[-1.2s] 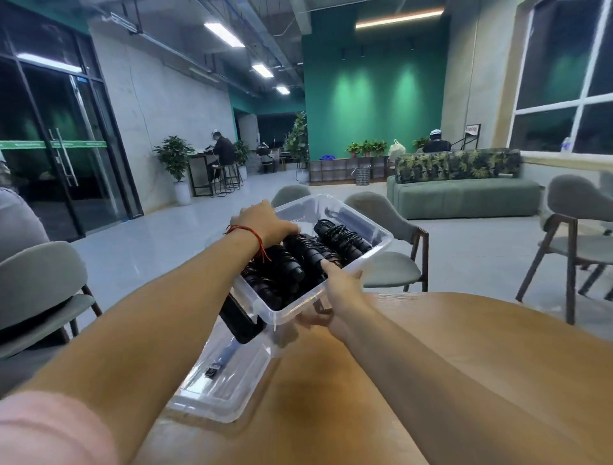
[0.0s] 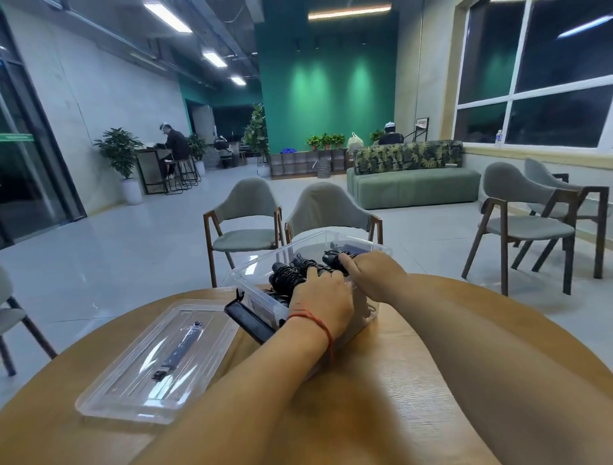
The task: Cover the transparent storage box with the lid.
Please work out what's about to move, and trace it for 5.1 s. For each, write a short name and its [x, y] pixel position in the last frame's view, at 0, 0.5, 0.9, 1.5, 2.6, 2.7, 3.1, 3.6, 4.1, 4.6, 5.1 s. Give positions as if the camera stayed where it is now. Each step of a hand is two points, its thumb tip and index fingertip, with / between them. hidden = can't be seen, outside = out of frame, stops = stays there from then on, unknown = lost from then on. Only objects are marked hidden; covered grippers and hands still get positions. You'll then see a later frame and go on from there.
transparent storage box with black latches: [305, 302] [319, 313] [323, 317] [326, 320] [316, 326] stops
transparent lid with black handle: [174, 352] [174, 352] [174, 352] [174, 352] [100, 346] [95, 322] [150, 213] [254, 171] [314, 258] [310, 269] [310, 276]
left hand: [347, 278]/[335, 278] [325, 300]/[289, 310] [322, 309]/[288, 317] [238, 311]/[226, 293] [33, 350]/[35, 347] [46, 325]/[39, 330] [117, 248]/[116, 236] [164, 167]/[156, 173] [240, 264]/[236, 267] [270, 258]/[265, 252] [285, 283]/[277, 273]
right hand: [353, 273]/[344, 255] [322, 282]/[332, 294] [329, 301]/[328, 293] [257, 273]/[269, 269] [157, 335]/[170, 299] [157, 309]/[171, 274] [174, 189]/[208, 170] [345, 155]/[358, 150] [397, 249]/[393, 253] [330, 259]/[333, 243] [311, 280]/[328, 263]

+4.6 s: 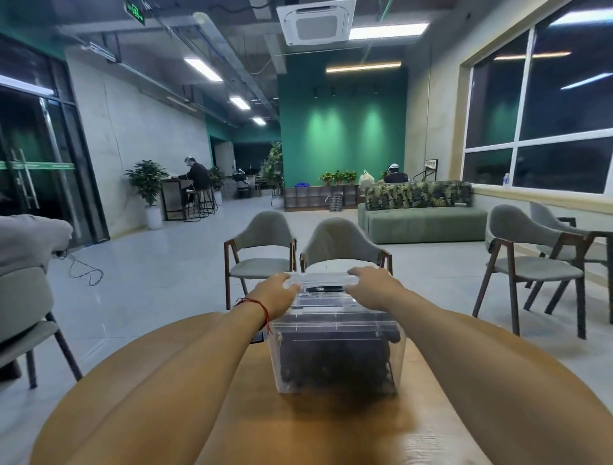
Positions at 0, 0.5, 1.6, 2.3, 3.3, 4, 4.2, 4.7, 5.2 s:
transparent storage box with black latches: [336, 345] [336, 345] [336, 345] [342, 349] [339, 345] [295, 351] [284, 349] [207, 348] [189, 338]
transparent lid with black handle: [329, 294] [329, 300] [332, 300] [342, 300] [335, 297] [291, 299] [282, 299] [207, 303] [185, 298]
left hand: [296, 283]/[291, 278] [308, 304]/[300, 297] [310, 291]/[307, 281] [356, 301]/[349, 296] [346, 301]/[333, 291] [328, 291]/[283, 292] [322, 299]/[293, 284] [247, 298]/[222, 291] [249, 290]/[237, 271]
right hand: [346, 286]/[348, 274] [330, 302]/[344, 290] [331, 304]/[345, 290] [420, 283]/[410, 303] [410, 288]/[394, 304] [334, 293]/[336, 303] [316, 300]/[315, 307] [243, 296]/[242, 306] [253, 299]/[273, 286]

